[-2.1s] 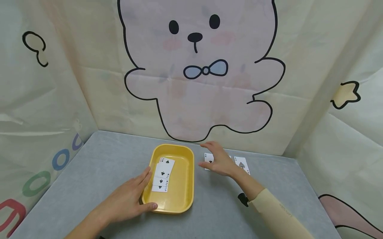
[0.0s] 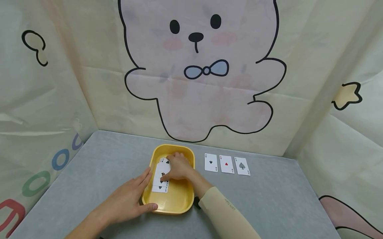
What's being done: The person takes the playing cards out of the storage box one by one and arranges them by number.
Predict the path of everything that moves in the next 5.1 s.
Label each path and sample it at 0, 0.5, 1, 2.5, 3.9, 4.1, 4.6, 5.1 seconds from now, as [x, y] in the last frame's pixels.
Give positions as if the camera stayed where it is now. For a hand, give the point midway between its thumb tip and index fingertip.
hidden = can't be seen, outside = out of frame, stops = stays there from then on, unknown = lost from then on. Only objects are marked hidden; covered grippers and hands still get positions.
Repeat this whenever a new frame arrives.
two of clubs playing card: [163, 167] [163, 168] [163, 168] [181, 166] [215, 179] [216, 181] [213, 184] [213, 184]
right hand: [166, 169] [165, 170] [165, 170] [182, 167] [215, 179] [216, 182] [213, 186] [214, 186]

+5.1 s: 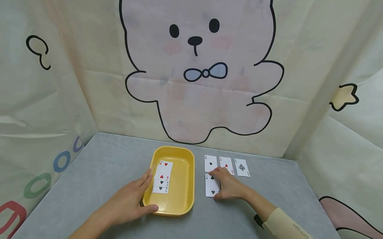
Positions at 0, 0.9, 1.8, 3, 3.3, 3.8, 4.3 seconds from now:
right hand: [214, 187] [213, 186] [207, 168] [171, 165] [164, 168] [164, 172] [164, 172]

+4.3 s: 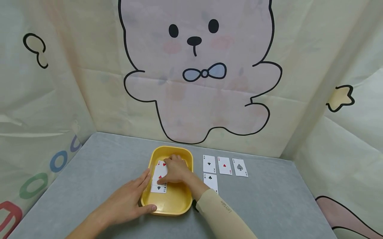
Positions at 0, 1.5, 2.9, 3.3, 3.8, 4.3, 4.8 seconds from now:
two of hearts playing card: [161, 170] [160, 172] [158, 173] [160, 171] [171, 171] [186, 171] [202, 174]
right hand: [163, 172] [161, 175] [159, 176] [161, 174] [170, 173] [187, 173] [203, 176]

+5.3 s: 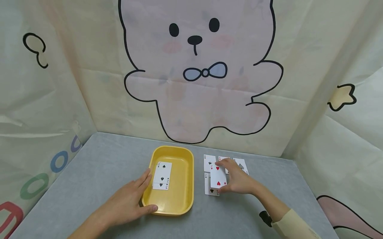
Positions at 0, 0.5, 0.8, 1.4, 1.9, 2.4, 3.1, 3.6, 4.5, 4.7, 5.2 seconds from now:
two of hearts playing card: [218, 176] [230, 183] [230, 186] stops
right hand: [219, 178] [230, 185] [230, 188] [230, 188] [230, 188] [232, 178] [214, 168] [197, 167] [169, 171] [165, 172] [163, 174]

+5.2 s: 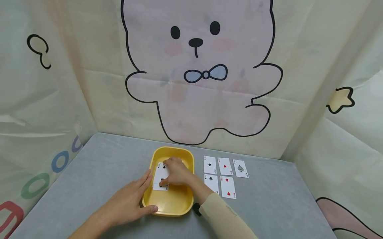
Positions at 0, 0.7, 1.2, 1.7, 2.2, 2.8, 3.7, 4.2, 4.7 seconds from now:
two of spades playing card: [162, 173] [161, 173] [161, 173] [160, 175] [163, 170] [178, 167] [203, 170] [222, 172] [238, 178]
right hand: [163, 175] [163, 175] [162, 174] [162, 176] [164, 171] [176, 169] [202, 172] [222, 174] [238, 180]

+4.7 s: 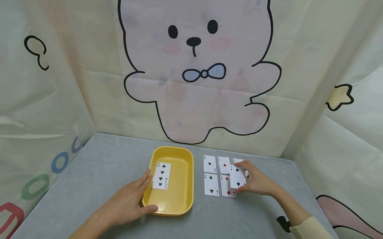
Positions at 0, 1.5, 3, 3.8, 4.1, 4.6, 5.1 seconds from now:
two of spades playing card: [238, 177] [244, 187] stops
right hand: [238, 179] [245, 190] [224, 164] [183, 162] [172, 165] [162, 169] [163, 173]

